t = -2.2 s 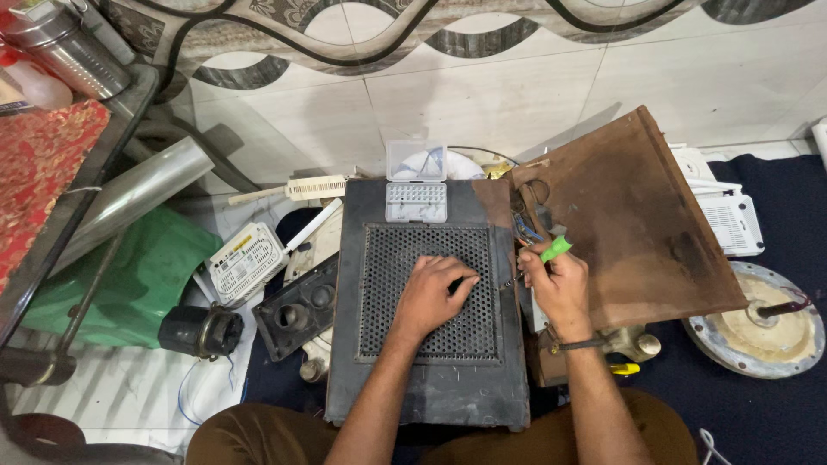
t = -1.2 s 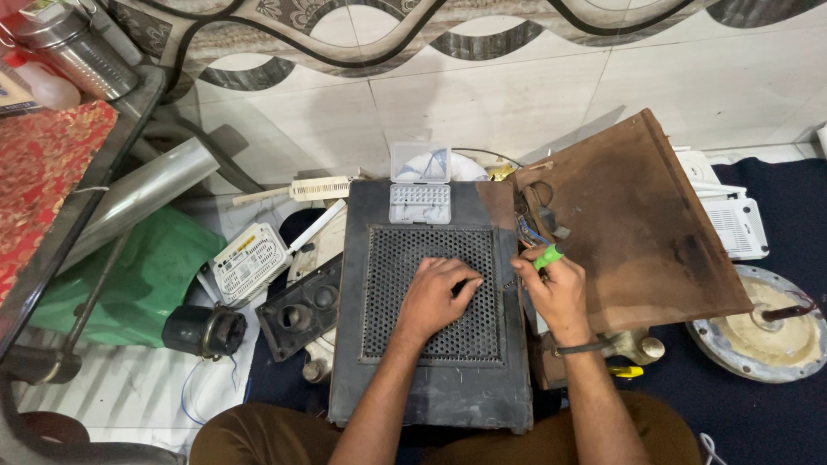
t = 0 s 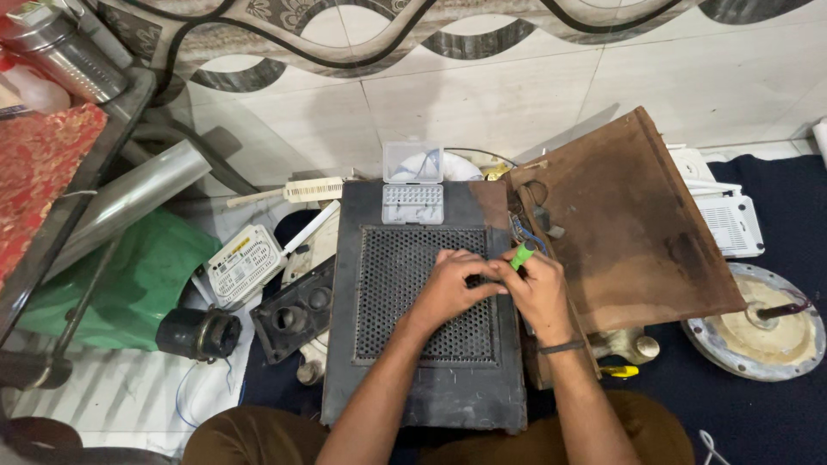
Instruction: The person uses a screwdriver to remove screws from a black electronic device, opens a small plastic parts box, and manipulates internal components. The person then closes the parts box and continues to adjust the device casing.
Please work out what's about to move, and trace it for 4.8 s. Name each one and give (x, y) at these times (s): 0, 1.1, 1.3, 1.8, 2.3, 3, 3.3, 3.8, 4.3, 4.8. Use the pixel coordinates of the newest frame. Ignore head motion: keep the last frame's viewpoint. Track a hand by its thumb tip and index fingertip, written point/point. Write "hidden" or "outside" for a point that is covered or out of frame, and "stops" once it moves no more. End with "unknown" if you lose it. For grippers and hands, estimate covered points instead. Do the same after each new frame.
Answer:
green-handled screwdriver: (517, 261) (509, 261) (508, 263) (507, 263) (509, 264) (507, 265) (500, 267) (507, 268) (508, 262) (505, 268)
right hand: (495, 262)/(502, 258) (490, 269)/(518, 264) (503, 275)/(497, 256) (491, 274)/(519, 268) (503, 279)/(505, 263) (503, 280)/(501, 270) (498, 286)/(491, 264) (501, 277)/(504, 265) (497, 275)/(495, 262) (499, 283)/(491, 277)

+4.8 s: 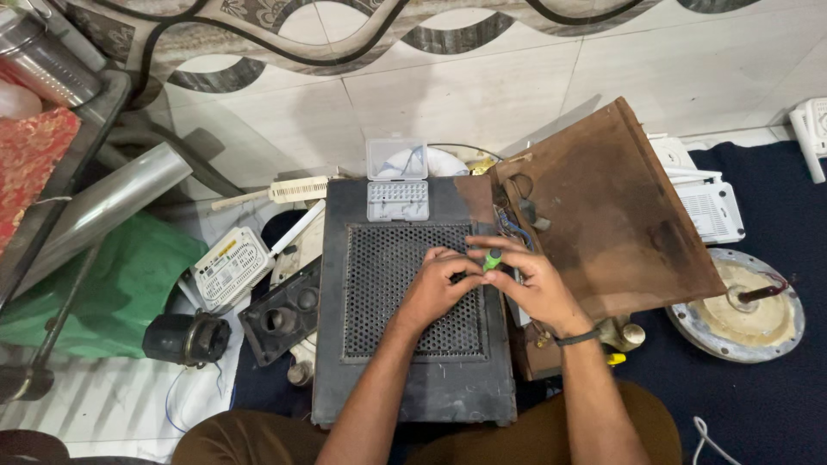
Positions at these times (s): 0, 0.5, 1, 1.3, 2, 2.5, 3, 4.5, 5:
right hand: (486, 278)/(478, 272) (488, 268)/(486, 255) (501, 269)/(494, 240) (499, 265)/(490, 244) (498, 268)/(488, 234) (489, 263)/(495, 242) (491, 267)/(488, 243) (487, 273)/(478, 265) (480, 272)/(481, 253)

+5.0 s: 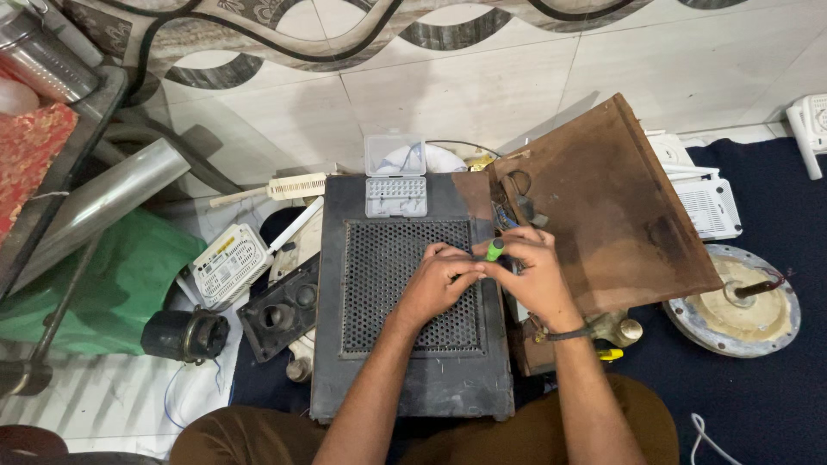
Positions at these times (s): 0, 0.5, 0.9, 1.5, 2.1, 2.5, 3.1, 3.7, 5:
left hand: (482, 279)/(485, 270) (484, 281)/(481, 274) (483, 279)/(479, 274) (481, 278)/(480, 272) (480, 275)/(482, 267) (481, 278)/(478, 270) (481, 277)/(481, 268) (484, 281)/(484, 269) (405, 237)/(409, 210)
right hand: (477, 269)/(479, 249) (490, 260)/(481, 247) (485, 267)/(487, 251) (490, 269)/(481, 260) (483, 259)/(487, 248) (483, 274)/(471, 261) (482, 266)/(479, 256) (489, 265)/(485, 255) (502, 250)/(498, 245)

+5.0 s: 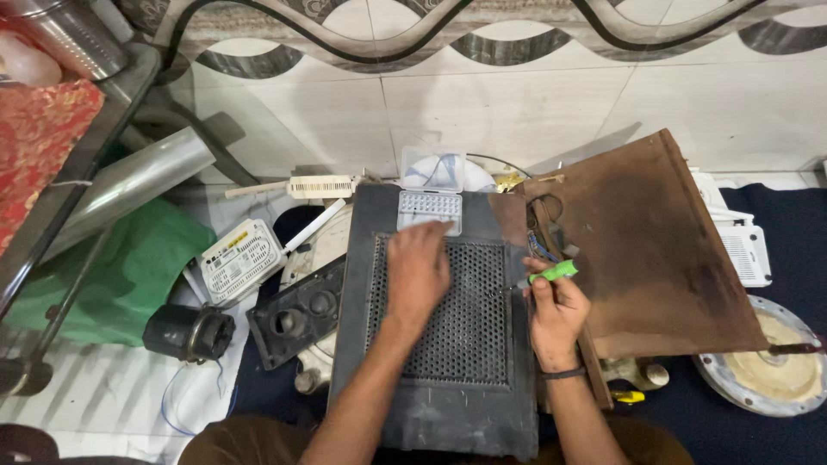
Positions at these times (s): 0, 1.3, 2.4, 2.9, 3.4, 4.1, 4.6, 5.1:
green-handled screwdriver: (536, 278) (520, 280) (471, 291) (468, 292) (479, 288) (491, 284) stops
clear plastic parts box: (430, 194) (440, 285) stops
left hand: (438, 253)/(446, 225) (423, 330)/(425, 324) (388, 316)/(403, 298) (388, 314)/(403, 297) (390, 316)/(402, 296) (416, 313)/(417, 309) (412, 310)/(409, 306) (413, 312)/(408, 295)
right hand: (538, 277)/(532, 270) (536, 272)/(521, 261) (473, 291)/(472, 282) (468, 290)/(466, 283) (490, 282)/(485, 276) (506, 276)/(501, 271) (491, 285)/(494, 280) (498, 280)/(509, 281)

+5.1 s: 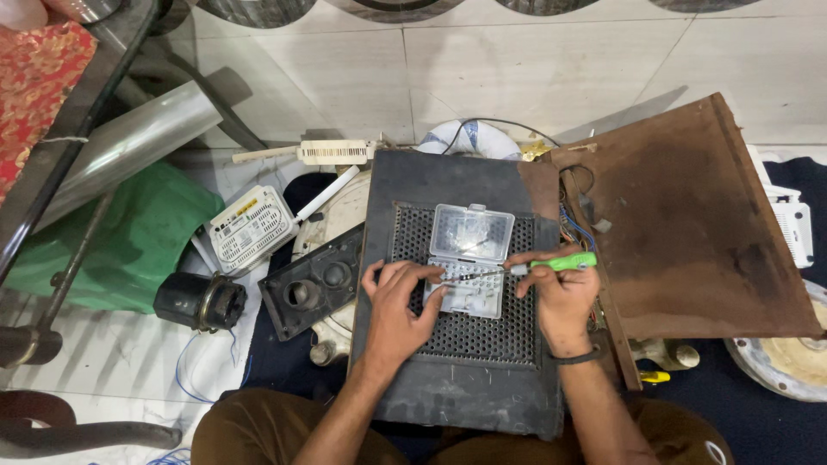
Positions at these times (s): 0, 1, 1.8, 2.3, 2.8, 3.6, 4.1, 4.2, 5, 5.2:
green-handled screwdriver: (527, 267) (616, 272) (598, 310) (587, 316) (583, 318) (579, 326) (580, 348) stops
left hand: (445, 291)/(440, 273) (467, 311)/(455, 286) (512, 345)/(515, 329) (552, 357)/(558, 338) (555, 373)/(553, 360) (553, 376)/(553, 362) (558, 386)/(551, 365) (561, 385)/(554, 367) (560, 387)/(556, 374) (557, 386)/(558, 374)
right hand: (536, 259)/(548, 260) (635, 267)/(625, 265) (595, 312)/(585, 294) (579, 325)/(577, 310) (574, 330)/(572, 311) (564, 341)/(574, 332) (558, 362)/(575, 346) (558, 363)/(576, 347) (568, 367)/(576, 342) (568, 372)/(572, 346)

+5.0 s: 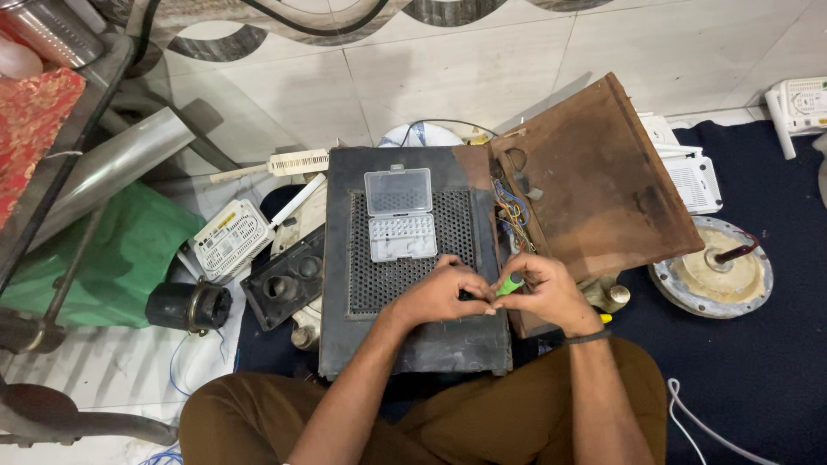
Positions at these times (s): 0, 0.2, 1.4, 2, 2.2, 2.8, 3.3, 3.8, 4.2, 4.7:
right hand: (498, 303)/(503, 280) (496, 305)/(497, 282) (492, 307)/(510, 289) (500, 295)/(490, 284) (495, 304)/(499, 288) (495, 300)/(489, 290) (490, 305)/(494, 291) (499, 296)/(491, 285) (491, 299)/(493, 278) (500, 291)/(486, 272)

